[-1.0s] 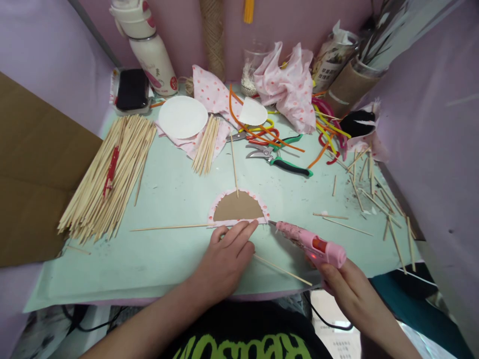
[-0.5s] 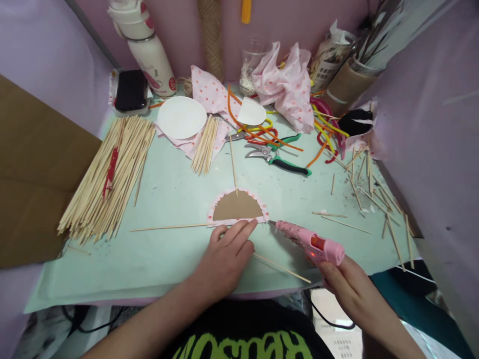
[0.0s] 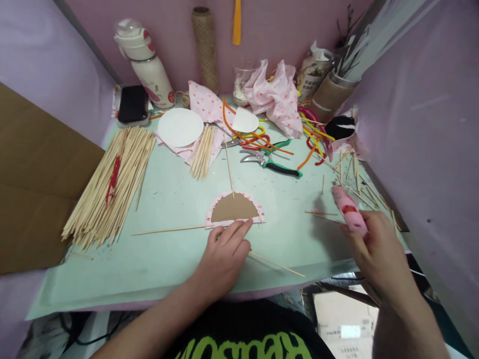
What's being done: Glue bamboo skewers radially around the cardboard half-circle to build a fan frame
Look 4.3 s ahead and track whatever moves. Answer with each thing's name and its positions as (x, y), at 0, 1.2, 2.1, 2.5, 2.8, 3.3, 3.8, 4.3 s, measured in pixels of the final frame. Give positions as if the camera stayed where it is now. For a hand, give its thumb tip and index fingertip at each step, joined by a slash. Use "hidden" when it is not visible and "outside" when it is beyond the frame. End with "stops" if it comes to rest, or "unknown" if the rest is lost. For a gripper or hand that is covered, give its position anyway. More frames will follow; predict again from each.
single bamboo skewer: (276, 264) (300, 218) (298, 218) (301, 218) stops
left hand: (238, 247)/(244, 254) (244, 236)/(253, 225) (242, 237)/(254, 223) (245, 236)/(254, 223) (244, 236)/(253, 223) (245, 236)/(254, 224) (244, 237)/(253, 223) (200, 236)/(208, 227)
right hand: (343, 224)/(338, 213) (304, 220)/(288, 218) (299, 218)/(285, 217) (284, 223)/(272, 219) stops

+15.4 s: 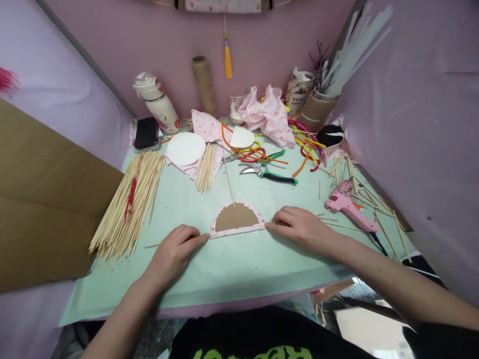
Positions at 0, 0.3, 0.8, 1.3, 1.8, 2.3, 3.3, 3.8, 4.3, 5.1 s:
small bundle of bamboo skewers: (206, 168) (206, 168) (206, 168) (207, 158) (204, 158) (204, 164) (247, 259) (240, 226) (220, 178) (225, 191)
left hand: (198, 240)/(210, 236) (195, 240)/(207, 235) (193, 198)/(191, 192) (211, 171)/(203, 165) (210, 174)/(204, 168) (213, 179)/(208, 173) (261, 268)/(252, 255) (250, 250)/(253, 264) (228, 191)/(232, 199) (233, 198)/(238, 202)
right hand: (278, 226)/(265, 224) (280, 226)/(267, 223) (277, 220)/(263, 217) (282, 219)/(267, 218) (280, 218)/(267, 217) (277, 217)/(266, 217) (217, 279)/(221, 288) (214, 225)/(211, 245) (227, 180)/(232, 191) (224, 184)/(233, 190)

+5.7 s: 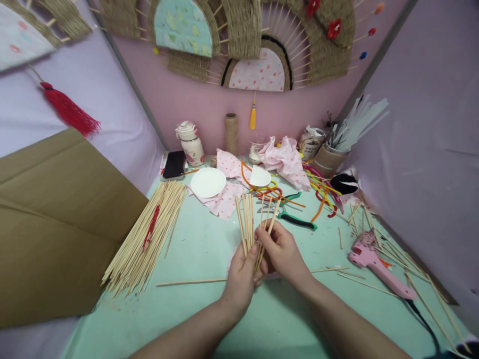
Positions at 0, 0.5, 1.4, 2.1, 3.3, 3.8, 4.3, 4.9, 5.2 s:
small bundle of bamboo skewers: (254, 234) (256, 235) (258, 236) (259, 238) (266, 237) (267, 238) (268, 239) (269, 241) (273, 258)
left hand: (257, 242)/(260, 247) (261, 244)/(262, 248) (258, 244)/(260, 254) (260, 245)/(262, 256) (260, 246)/(266, 262) (263, 249)/(268, 262) (260, 246)/(268, 264) (262, 248)/(271, 267) (279, 270)/(288, 294)
right hand: (255, 227)/(260, 233) (254, 228)/(259, 233) (258, 228)/(262, 232) (254, 229)/(259, 236) (256, 231)/(262, 236) (255, 231)/(259, 236) (259, 237)/(263, 236) (256, 235)/(259, 237) (253, 249)/(263, 258)

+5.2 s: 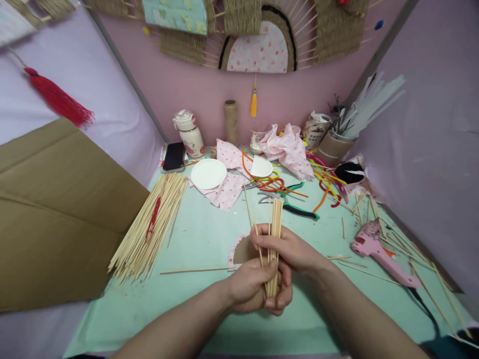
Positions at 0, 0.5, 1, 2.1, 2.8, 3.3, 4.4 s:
small bundle of bamboo skewers: (272, 247) (254, 225) (252, 226) (257, 227) (259, 227) (260, 227) (303, 220)
left hand: (279, 259)/(288, 282) (267, 238)/(262, 252) (263, 234)/(263, 247) (265, 236)/(266, 247) (266, 235)/(267, 249) (266, 237)/(269, 251) (192, 214)/(190, 219)
right hand: (252, 239)/(262, 247) (255, 222)/(256, 227) (259, 219)/(258, 227) (260, 223)/(265, 227) (260, 220)/(263, 226) (261, 219)/(260, 219) (301, 201)/(299, 216)

